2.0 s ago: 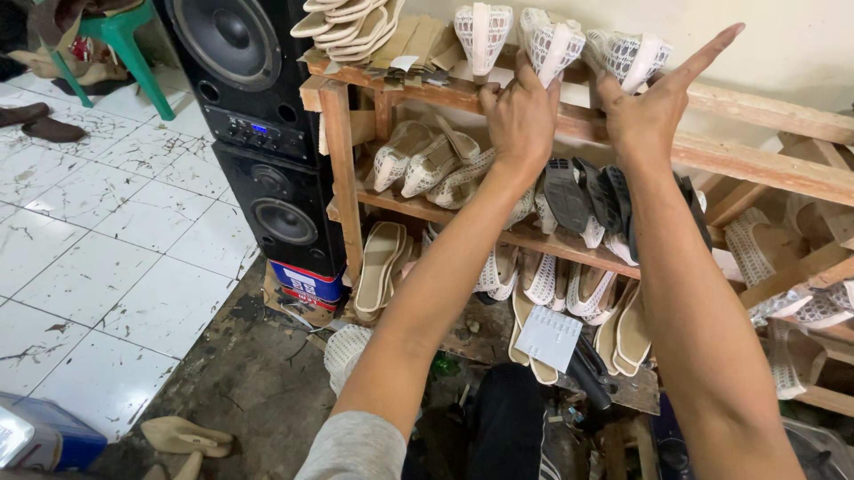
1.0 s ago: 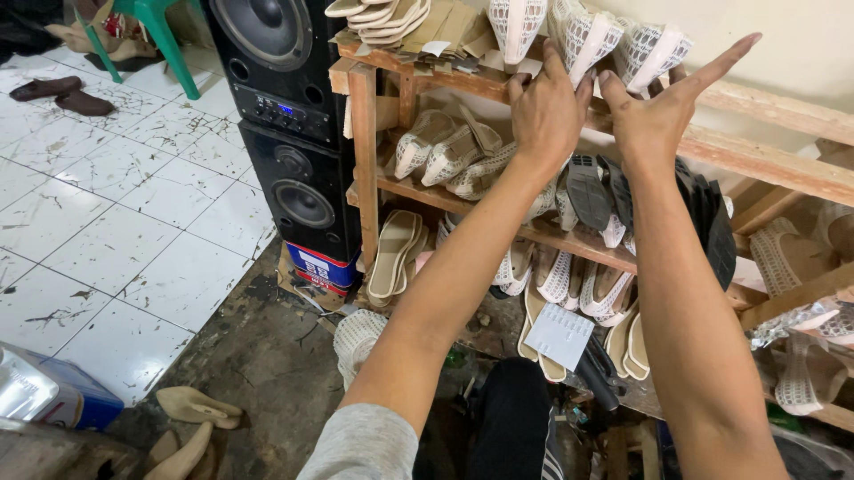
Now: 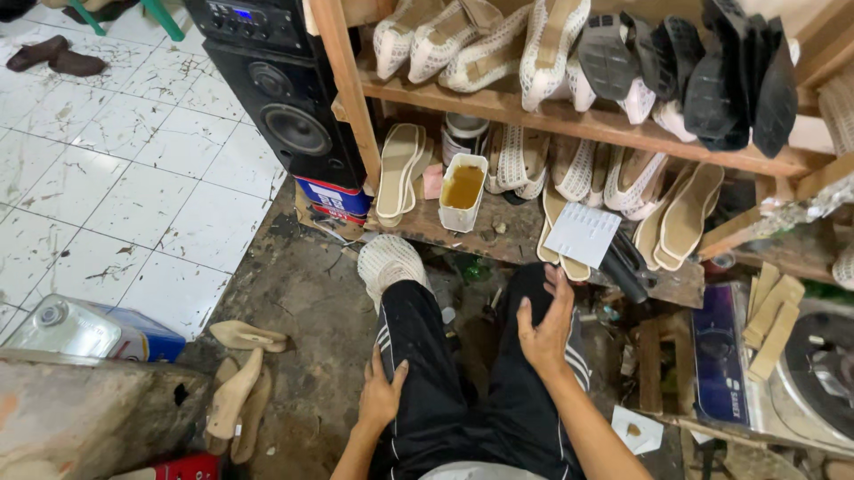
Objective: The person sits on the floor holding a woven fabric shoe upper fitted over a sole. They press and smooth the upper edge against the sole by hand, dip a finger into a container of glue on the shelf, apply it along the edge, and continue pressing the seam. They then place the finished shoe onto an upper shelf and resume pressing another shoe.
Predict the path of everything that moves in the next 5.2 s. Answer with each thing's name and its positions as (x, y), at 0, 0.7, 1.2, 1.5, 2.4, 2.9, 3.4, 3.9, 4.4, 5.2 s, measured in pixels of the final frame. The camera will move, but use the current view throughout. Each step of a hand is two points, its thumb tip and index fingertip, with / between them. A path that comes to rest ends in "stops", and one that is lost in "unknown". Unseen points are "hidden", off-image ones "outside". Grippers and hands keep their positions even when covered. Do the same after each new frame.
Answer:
cream woven shoe on a last: (846, 264) (846, 264) outside outside (490, 400) (387, 361) (385, 332) (422, 311) (452, 325) (470, 326)
left hand: (406, 364)/(376, 342) (417, 360)/(394, 331) (415, 342)/(395, 314) (415, 356)/(393, 328) (461, 407)/(484, 342) (365, 370)/(384, 325) (362, 339)/(384, 304) (394, 321)/(409, 278) (420, 339)/(429, 287) (435, 342)/(447, 291)
right hand: (525, 300)/(559, 267) (788, 320)/(848, 315) outside (853, 314)/outside (527, 331)/(507, 299) (497, 211)/(471, 191) (494, 205)/(479, 200) (483, 308)/(457, 269) (493, 334)/(470, 287) (504, 342)/(493, 302)

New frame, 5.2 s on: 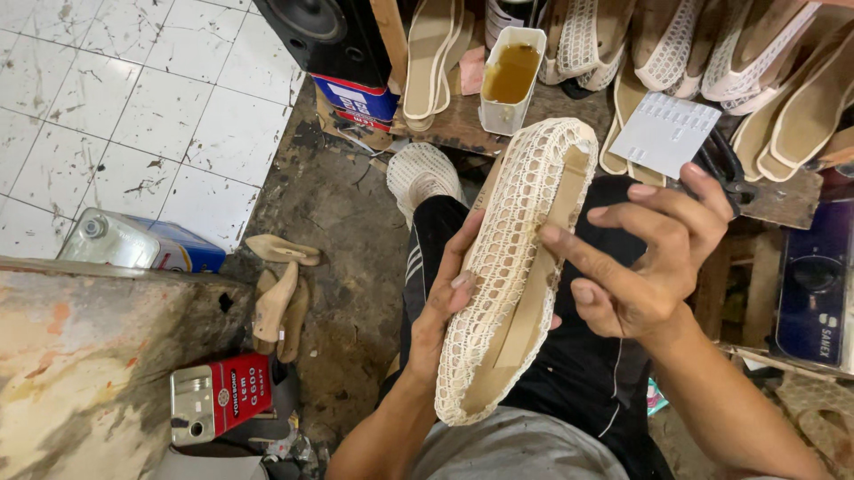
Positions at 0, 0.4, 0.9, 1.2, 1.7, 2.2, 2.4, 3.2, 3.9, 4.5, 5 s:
cream woven shoe on a last: (515, 271) (523, 276) (521, 278) (516, 274) (453, 284) (445, 273) (470, 262) (523, 286) (518, 279) (514, 273) (510, 268)
left hand: (462, 282)/(481, 212) (469, 279)/(494, 215) (468, 279)/(495, 218) (462, 276)/(488, 218) (411, 279)/(434, 226) (401, 270)/(425, 215) (422, 264)/(444, 206) (469, 297)/(492, 225) (465, 293)/(487, 222) (464, 283)/(483, 219) (461, 276)/(479, 216)
right hand: (561, 286)/(546, 228) (567, 293)/(549, 241) (566, 292)/(550, 244) (548, 295)/(533, 249) (546, 107)/(527, 75) (539, 110)/(528, 110) (546, 234)/(516, 190) (574, 326)/(552, 261) (556, 343)/(538, 284) (540, 350)/(521, 297) (527, 347)/(507, 305)

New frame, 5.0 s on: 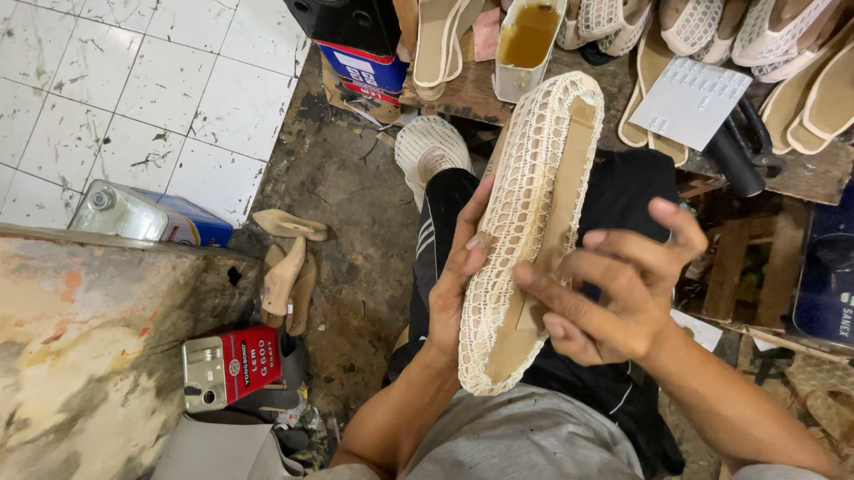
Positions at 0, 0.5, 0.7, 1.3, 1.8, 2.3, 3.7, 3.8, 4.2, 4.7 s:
cream woven shoe on a last: (528, 233) (517, 228) (489, 228) (447, 240) (481, 207) (506, 222) stops
left hand: (477, 241)/(495, 180) (466, 236)/(480, 179) (445, 236)/(458, 189) (404, 246)/(420, 196) (438, 238)/(445, 173) (464, 255)/(469, 183) (465, 233)/(475, 180) stops
right hand: (545, 313)/(524, 271) (530, 318)/(509, 283) (576, 217)/(544, 189) (549, 67)/(530, 61) (513, 277)/(494, 206) (549, 302)/(523, 238) (530, 332)/(506, 283) (530, 330)/(508, 281) (528, 332)/(503, 297) (531, 306)/(507, 273)

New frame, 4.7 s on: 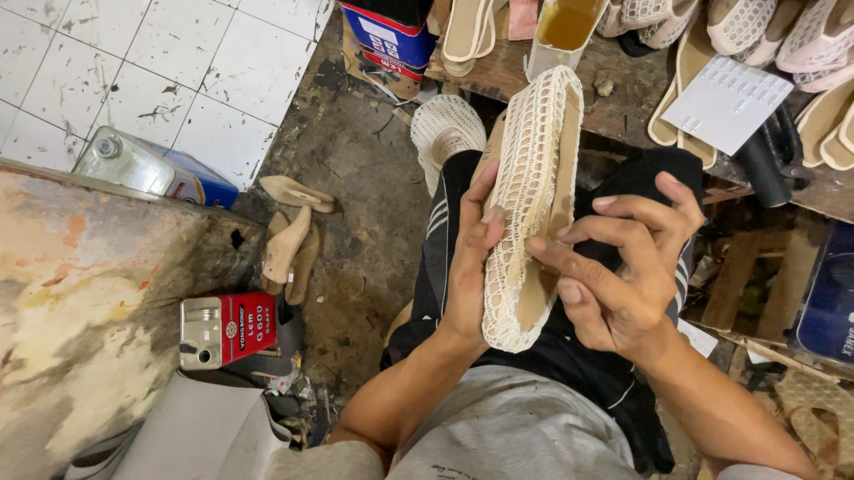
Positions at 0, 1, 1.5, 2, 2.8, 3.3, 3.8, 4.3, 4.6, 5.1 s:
cream woven shoe on a last: (531, 209) (526, 208) (522, 206) (535, 184) (451, 182) (499, 173) (522, 189) (527, 195) stops
left hand: (493, 216)/(503, 162) (495, 224)/(497, 164) (488, 224)/(493, 164) (507, 241)/(501, 169) (493, 237)/(408, 172) (534, 229)/(475, 172) (551, 251)/(500, 195) (555, 264)/(507, 202) (556, 263)/(512, 201) (559, 262)/(518, 201)
right hand: (557, 294)/(534, 257) (562, 261)/(544, 229) (561, 254)/(539, 231) (695, 115)/(614, 98) (547, 58)/(566, 43) (560, 240)/(520, 170) (576, 273)/(542, 199) (589, 291)/(540, 226) (593, 301)/(536, 233) (595, 301)/(539, 241)

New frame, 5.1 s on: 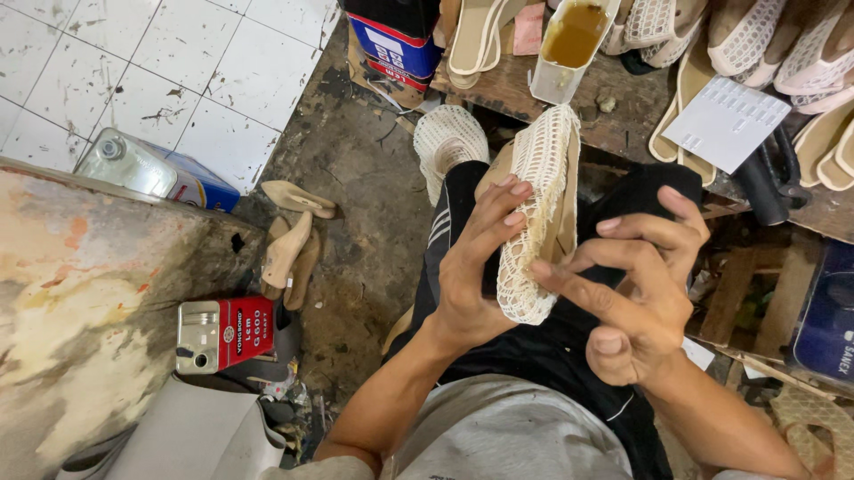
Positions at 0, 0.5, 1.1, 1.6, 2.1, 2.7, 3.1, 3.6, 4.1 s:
cream woven shoe on a last: (536, 216) (538, 218) (533, 219) (529, 218) (493, 221) (488, 207) (527, 204) (534, 223) (539, 243)
left hand: (562, 280)/(522, 219) (563, 283)/(523, 218) (561, 277)/(516, 213) (556, 275)/(514, 209) (529, 267)/(465, 191) (525, 256)/(458, 190) (557, 259)/(506, 191) (570, 288)/(516, 212) (565, 299)/(514, 207)
right hand: (600, 324)/(542, 258) (584, 302)/(545, 243) (578, 332)/(535, 273) (560, 320)/(528, 270) (617, 88)/(595, 61) (588, 97)/(570, 92) (576, 294)/(525, 215) (600, 285)/(538, 228) (571, 305)/(536, 250)

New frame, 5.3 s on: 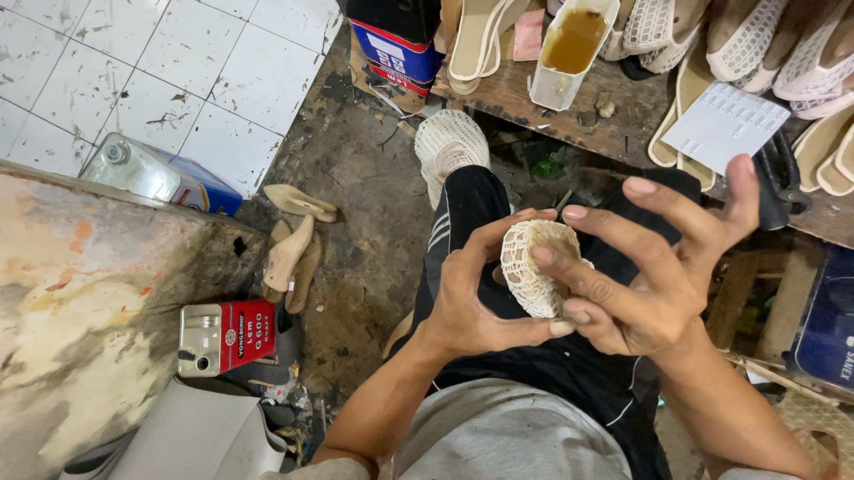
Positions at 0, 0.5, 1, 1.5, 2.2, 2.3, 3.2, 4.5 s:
cream woven shoe on a last: (539, 267) (535, 262) (537, 263) (493, 267) (499, 271) (509, 266) (551, 309) (557, 394)
left hand: (563, 327)/(525, 219) (558, 322)/(519, 212) (559, 323)/(520, 214) (423, 261)/(451, 178) (440, 246)/(501, 198) (462, 250)/(504, 186) (520, 318)/(545, 215) (526, 400)/(561, 280)
right hand: (559, 309)/(544, 254) (567, 308)/(537, 263) (569, 309)/(539, 269) (651, 93)/(625, 72) (598, 88)/(580, 86) (590, 175)/(571, 140) (591, 343)/(580, 263) (600, 427)/(596, 361)

